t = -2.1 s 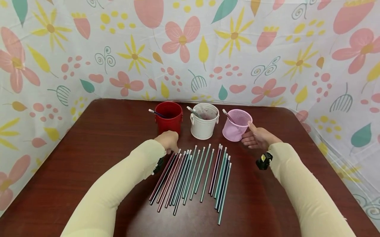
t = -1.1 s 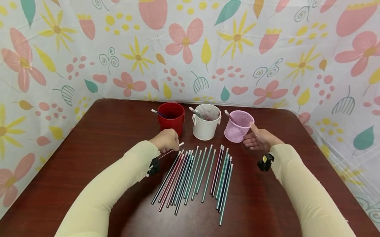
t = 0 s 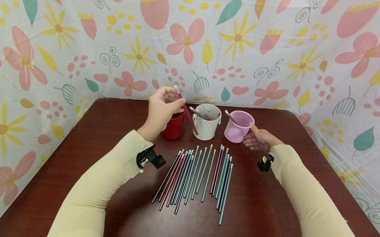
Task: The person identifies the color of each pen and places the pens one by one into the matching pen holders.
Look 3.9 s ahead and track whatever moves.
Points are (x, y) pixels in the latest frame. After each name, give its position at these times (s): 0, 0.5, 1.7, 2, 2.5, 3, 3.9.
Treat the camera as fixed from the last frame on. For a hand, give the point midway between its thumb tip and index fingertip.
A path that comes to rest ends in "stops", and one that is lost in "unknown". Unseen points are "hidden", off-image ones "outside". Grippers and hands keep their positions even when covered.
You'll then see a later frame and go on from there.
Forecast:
red pencil with white eraser: (186, 111) (226, 103) (238, 120) (236, 121) (236, 121) (232, 118) (232, 118)
left hand: (188, 97) (229, 98) (244, 113) (242, 115) (242, 117) (226, 137) (183, 159)

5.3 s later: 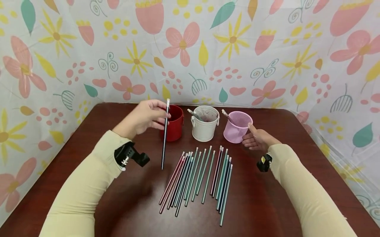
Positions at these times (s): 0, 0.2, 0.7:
dark blue pencil with white eraser: (165, 134) (161, 113) (145, 78)
left hand: (174, 112) (163, 90) (135, 63)

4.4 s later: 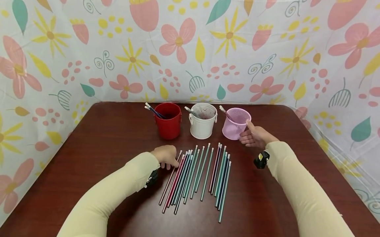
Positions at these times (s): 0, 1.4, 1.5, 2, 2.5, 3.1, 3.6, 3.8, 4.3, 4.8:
red pencil with white eraser: (170, 178) (209, 110) (212, 106) (225, 100) (225, 108) (228, 114) (227, 114) (227, 114) hidden hidden
left hand: (181, 166) (212, 106) (215, 101) (229, 96) (232, 105) (231, 111) (205, 140) (193, 154) (185, 161) (184, 162)

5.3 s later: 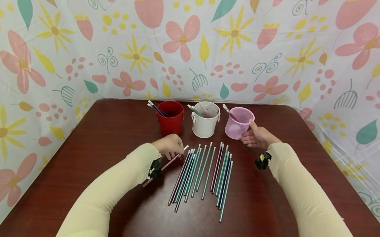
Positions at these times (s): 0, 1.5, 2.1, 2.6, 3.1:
red pencil with white eraser: (166, 166) (185, 109) (221, 103) (233, 98) (236, 110)
left hand: (188, 153) (182, 101) (217, 97) (232, 94) (239, 104)

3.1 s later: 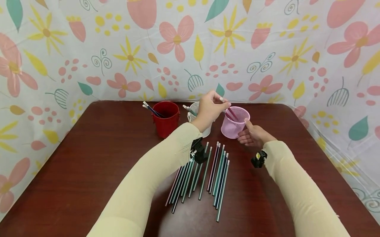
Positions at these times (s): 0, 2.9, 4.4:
red pencil with white eraser: (175, 180) (175, 175) (184, 131)
left hand: (233, 104) (187, 162) (190, 127)

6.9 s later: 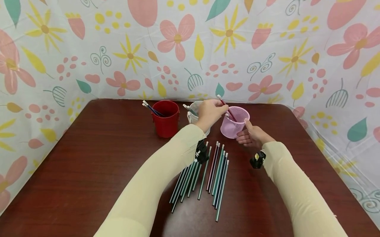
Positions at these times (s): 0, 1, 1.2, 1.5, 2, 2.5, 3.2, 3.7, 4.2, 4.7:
dark blue pencil with white eraser: (179, 180) (179, 180) (179, 180) (179, 180) (179, 180) (177, 176) (167, 154) (158, 123) (136, 81) (151, 93)
left hand: (233, 107) (228, 111) (221, 117) (202, 143) (191, 158) (192, 158) (176, 140) (158, 113) (135, 73) (152, 85)

